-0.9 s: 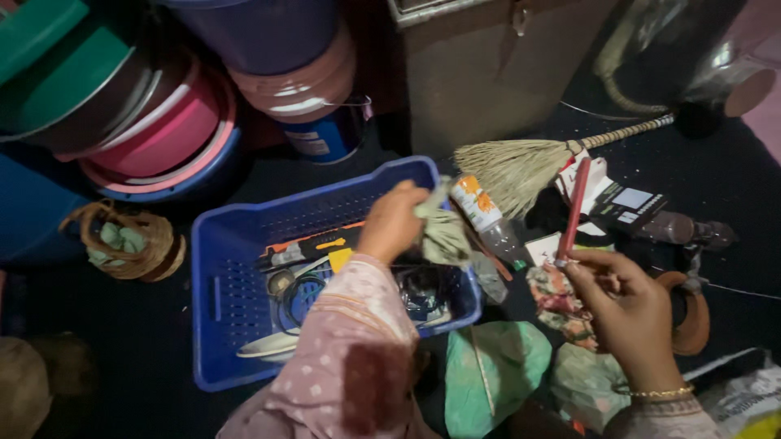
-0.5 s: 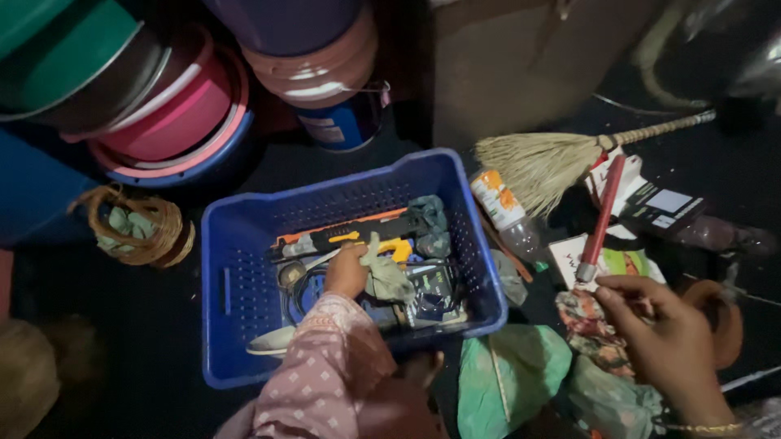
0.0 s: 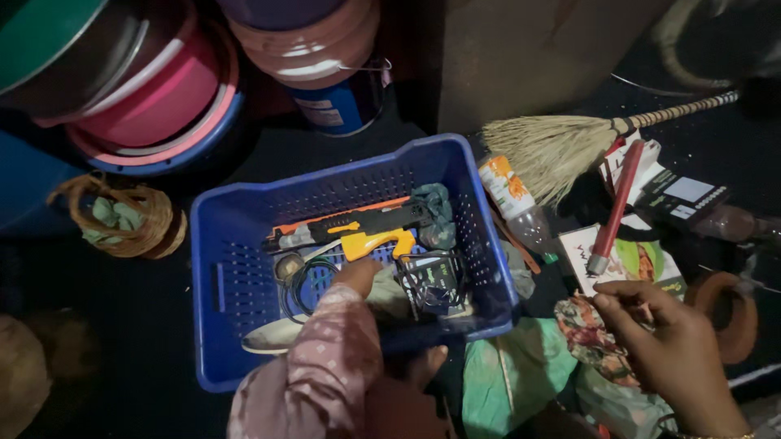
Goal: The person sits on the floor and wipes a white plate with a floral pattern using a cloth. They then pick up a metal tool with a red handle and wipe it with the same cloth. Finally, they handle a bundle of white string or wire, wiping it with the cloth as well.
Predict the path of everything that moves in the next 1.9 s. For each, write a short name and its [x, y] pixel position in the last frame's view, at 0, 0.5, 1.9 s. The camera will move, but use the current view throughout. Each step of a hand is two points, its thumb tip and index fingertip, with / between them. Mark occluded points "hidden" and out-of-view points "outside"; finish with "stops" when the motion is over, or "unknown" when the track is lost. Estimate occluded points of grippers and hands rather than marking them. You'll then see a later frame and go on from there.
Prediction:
floral patterned cloth bundle: [593, 335] [749, 318] [768, 401]
grey plastic bag bundle: [519, 274] [519, 274] [648, 276]
left hand: [373, 274]/[378, 271] [498, 237]/[498, 234] [598, 207]/[602, 214]
right hand: [606, 303]/[610, 294] [775, 298]/[761, 284] [728, 336]/[733, 291]

